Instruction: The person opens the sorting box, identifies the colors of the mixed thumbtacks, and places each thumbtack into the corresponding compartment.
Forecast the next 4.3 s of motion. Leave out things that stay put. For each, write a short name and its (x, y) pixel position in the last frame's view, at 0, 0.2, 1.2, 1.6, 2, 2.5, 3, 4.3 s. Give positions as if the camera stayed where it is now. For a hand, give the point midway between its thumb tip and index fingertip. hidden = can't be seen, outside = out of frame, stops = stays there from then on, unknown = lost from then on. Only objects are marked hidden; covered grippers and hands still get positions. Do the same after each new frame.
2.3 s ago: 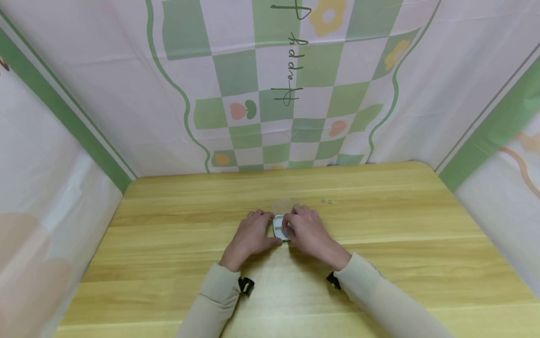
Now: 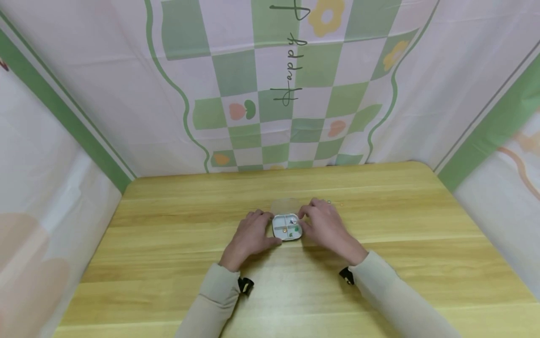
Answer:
right hand: (311, 222) (315, 218) (332, 209) (336, 208) (342, 206) (348, 205) (351, 204) (356, 206)

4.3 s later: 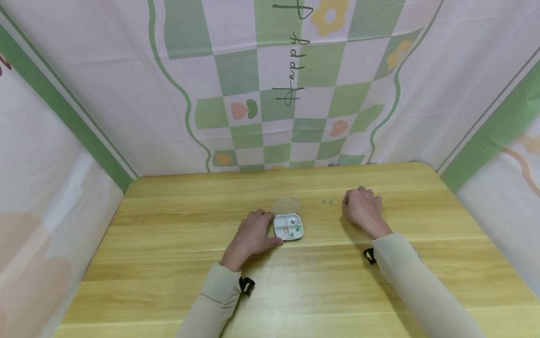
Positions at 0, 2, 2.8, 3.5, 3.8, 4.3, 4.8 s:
yellow thumbtack: (344, 203) (340, 204) (332, 206) (326, 209) (322, 212) (316, 215) (308, 219)
right hand: (358, 206) (349, 205) (340, 208) (331, 213) (327, 216) (322, 219) (314, 224)

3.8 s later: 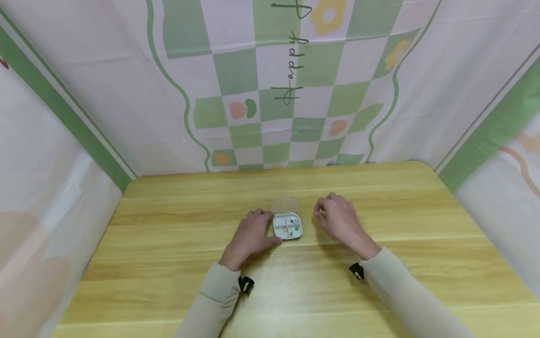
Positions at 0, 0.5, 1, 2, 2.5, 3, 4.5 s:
yellow thumbtack: (321, 211) (315, 214) (307, 218) hidden hidden hidden (285, 233)
right hand: (326, 215) (321, 218) (313, 223) (297, 231) (297, 233) (297, 233) (306, 227)

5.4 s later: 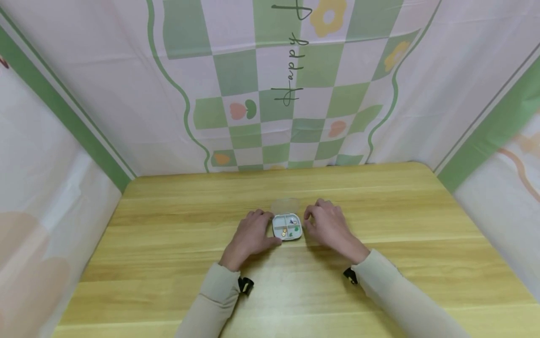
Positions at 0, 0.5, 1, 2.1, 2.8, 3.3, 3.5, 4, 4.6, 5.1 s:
right hand: (316, 222) (321, 216) (329, 207) (334, 202) stops

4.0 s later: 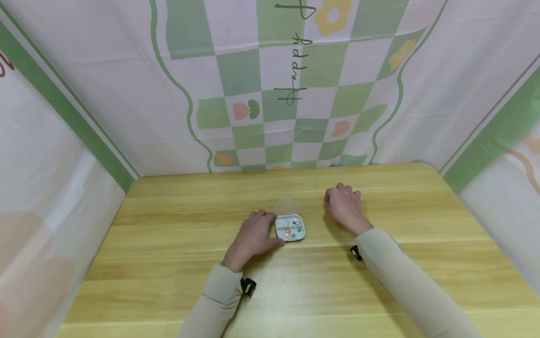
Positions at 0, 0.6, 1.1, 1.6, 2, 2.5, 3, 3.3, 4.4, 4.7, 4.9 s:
white thumbtack: hidden (325, 202) (324, 204) (324, 204) (323, 206) (320, 209) (315, 212) (312, 214) (294, 219) hidden hidden
right hand: (340, 205) (339, 204) (336, 205) (334, 206) (332, 209) (328, 213) (322, 217) (320, 219) (302, 221) (299, 223) (298, 224)

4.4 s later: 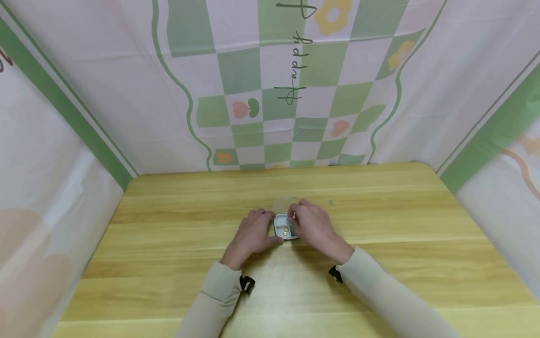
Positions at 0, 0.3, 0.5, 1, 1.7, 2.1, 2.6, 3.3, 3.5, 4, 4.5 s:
right hand: (301, 220) (298, 221) (297, 222) (297, 223) (296, 223) (299, 220) (303, 222) (310, 222) (313, 222) (317, 218) (322, 215)

